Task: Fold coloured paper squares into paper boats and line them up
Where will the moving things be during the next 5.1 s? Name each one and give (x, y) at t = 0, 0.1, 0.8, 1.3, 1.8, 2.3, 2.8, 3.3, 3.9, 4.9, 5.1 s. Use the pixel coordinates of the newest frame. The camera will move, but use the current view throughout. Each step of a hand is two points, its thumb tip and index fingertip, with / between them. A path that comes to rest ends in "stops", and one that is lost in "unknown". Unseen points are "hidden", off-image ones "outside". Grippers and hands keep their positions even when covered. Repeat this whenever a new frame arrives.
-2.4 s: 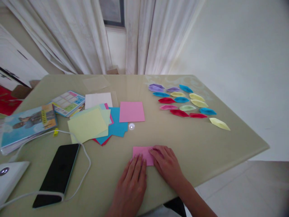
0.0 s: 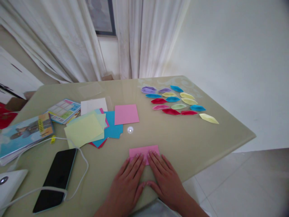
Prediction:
pink paper square: (145, 155) (145, 155) (144, 155) (145, 154) (144, 155) (144, 155) (144, 155) (139, 150) (131, 140) (134, 140) (134, 139)
left hand: (144, 180)/(147, 161) (144, 179)/(147, 161) (144, 176)/(148, 159) (143, 176)/(147, 159) (143, 177)/(147, 158) (145, 177)/(148, 158) (147, 178)/(148, 158) (135, 151)/(133, 150) (129, 140)/(132, 139) (136, 151)/(135, 137) (134, 146)/(136, 141)
right hand: (146, 181)/(147, 157) (147, 181)/(147, 158) (147, 180)/(148, 157) (146, 181)/(147, 158) (147, 182)/(149, 157) (148, 179)/(149, 157) (147, 180)/(149, 156) (148, 158)/(154, 139) (136, 131)/(137, 134) (138, 129)/(135, 131) (140, 128)/(135, 129)

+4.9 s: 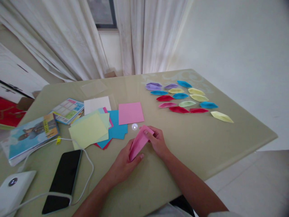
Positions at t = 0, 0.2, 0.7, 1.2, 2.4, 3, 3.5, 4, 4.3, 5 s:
pink paper square: (140, 142) (139, 141) (142, 144) (138, 157) (130, 133) (125, 141) (128, 140) (131, 140) (133, 140) (140, 145)
left hand: (142, 153)/(140, 138) (140, 149)/(142, 142) (141, 149)/(146, 152) (140, 148)/(146, 149) (100, 135)/(108, 129) (125, 141)/(131, 131) unknown
right hand: (144, 130)/(140, 132) (146, 130)/(140, 130) (145, 135)/(141, 139) (139, 144)/(135, 147) (139, 137)/(135, 142) (135, 144)/(133, 140) (132, 149)/(134, 137) (139, 142)/(136, 136) (141, 142)/(140, 148) (148, 144)/(147, 131)

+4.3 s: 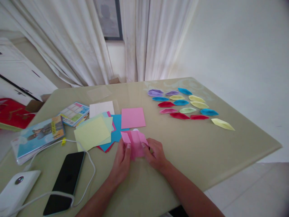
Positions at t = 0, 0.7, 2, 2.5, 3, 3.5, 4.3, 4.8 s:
pink paper square: (135, 144) (142, 149) (144, 153) (143, 153) stops
left hand: (132, 144)/(129, 135) (134, 150)/(139, 142) (141, 167)/(152, 168) (142, 171)/(150, 170) (137, 186)/(150, 175) (138, 185)/(150, 175) (139, 185)/(152, 173) (140, 186)/(153, 173)
right hand: (142, 145)/(142, 152) (149, 148)/(149, 136) (155, 168)/(154, 170) (155, 165)/(154, 165) (153, 165)/(153, 165) (152, 164)/(154, 164) (154, 163)/(155, 164) (154, 163)/(155, 164)

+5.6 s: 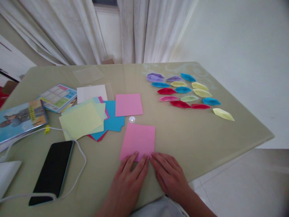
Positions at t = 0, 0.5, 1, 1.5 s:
pink paper square: (138, 142) (138, 142) (142, 144) (146, 146)
left hand: (137, 171)/(148, 161) (137, 171)/(150, 160) (128, 174)/(143, 166) (128, 175)/(140, 166)
right hand: (158, 166)/(149, 157) (159, 165)/(151, 157) (155, 174)/(147, 165) (150, 176)/(144, 164)

